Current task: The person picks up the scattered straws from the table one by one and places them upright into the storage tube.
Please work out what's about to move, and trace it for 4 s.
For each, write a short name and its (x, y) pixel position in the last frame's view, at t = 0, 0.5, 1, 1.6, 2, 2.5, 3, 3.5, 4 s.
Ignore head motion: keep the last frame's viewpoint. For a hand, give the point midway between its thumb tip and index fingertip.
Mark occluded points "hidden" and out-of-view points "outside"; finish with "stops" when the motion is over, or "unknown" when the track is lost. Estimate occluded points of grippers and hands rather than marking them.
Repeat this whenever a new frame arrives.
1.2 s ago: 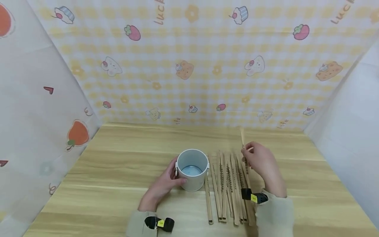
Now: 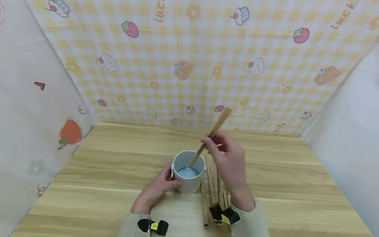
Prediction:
paper-wrapped straw: (211, 136) (193, 146) (189, 148) (188, 149) (185, 148) stops
right hand: (204, 139) (189, 147) (185, 150) (184, 151) (188, 149) (211, 147) (237, 151) (239, 163) (238, 169)

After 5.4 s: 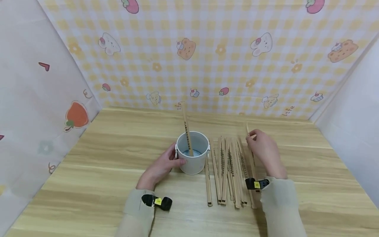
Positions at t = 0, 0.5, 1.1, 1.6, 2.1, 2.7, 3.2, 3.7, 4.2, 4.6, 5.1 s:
paper-wrapped straw: (252, 153) (242, 135) (236, 105) (213, 109) (199, 121) (192, 130) (190, 131) stops
right hand: (247, 136) (240, 119) (235, 102) (211, 107) (196, 119) (190, 128) (188, 130) (188, 132) (195, 129) (210, 126) (239, 129)

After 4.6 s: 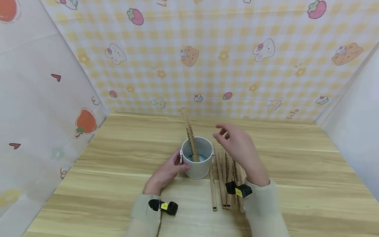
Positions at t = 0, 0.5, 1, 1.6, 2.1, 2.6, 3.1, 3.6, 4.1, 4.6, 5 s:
paper-wrapped straw: hidden (249, 175) (249, 175) (250, 175) (247, 173) (251, 169) (254, 158) (247, 141) (245, 127) (239, 117) (217, 124)
right hand: (213, 131) (243, 134) (247, 145) (244, 152) (242, 155) (248, 153) (251, 142) (245, 126) (246, 112) (240, 108) (217, 115)

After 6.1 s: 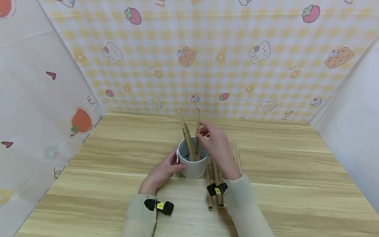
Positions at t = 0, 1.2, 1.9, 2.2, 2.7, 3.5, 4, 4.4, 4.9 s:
paper-wrapped straw: (242, 174) (242, 174) (242, 174) (242, 174) (242, 174) (241, 171) (241, 169) (244, 164) (243, 148)
right hand: (195, 129) (210, 123) (234, 127) (236, 133) (235, 141) (235, 148) (236, 147) (239, 140) (239, 129)

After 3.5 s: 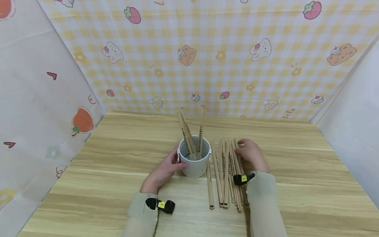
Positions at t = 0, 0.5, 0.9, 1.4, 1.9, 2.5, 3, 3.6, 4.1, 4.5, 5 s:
paper-wrapped straw: (242, 170) (242, 168) (245, 163) (244, 147) (237, 135) (237, 121) (224, 121) (210, 129) (202, 133) stops
right hand: (236, 146) (237, 146) (240, 139) (240, 127) (240, 115) (242, 111) (225, 115) (208, 122) (201, 128) (201, 128) (204, 127)

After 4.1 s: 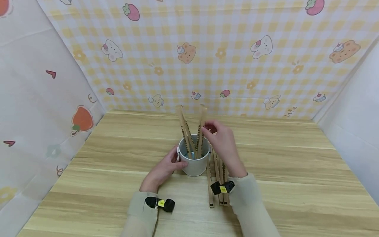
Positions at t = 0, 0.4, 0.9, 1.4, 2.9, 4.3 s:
right hand: (200, 127) (201, 127) (204, 125) (216, 124) (232, 143) (236, 141)

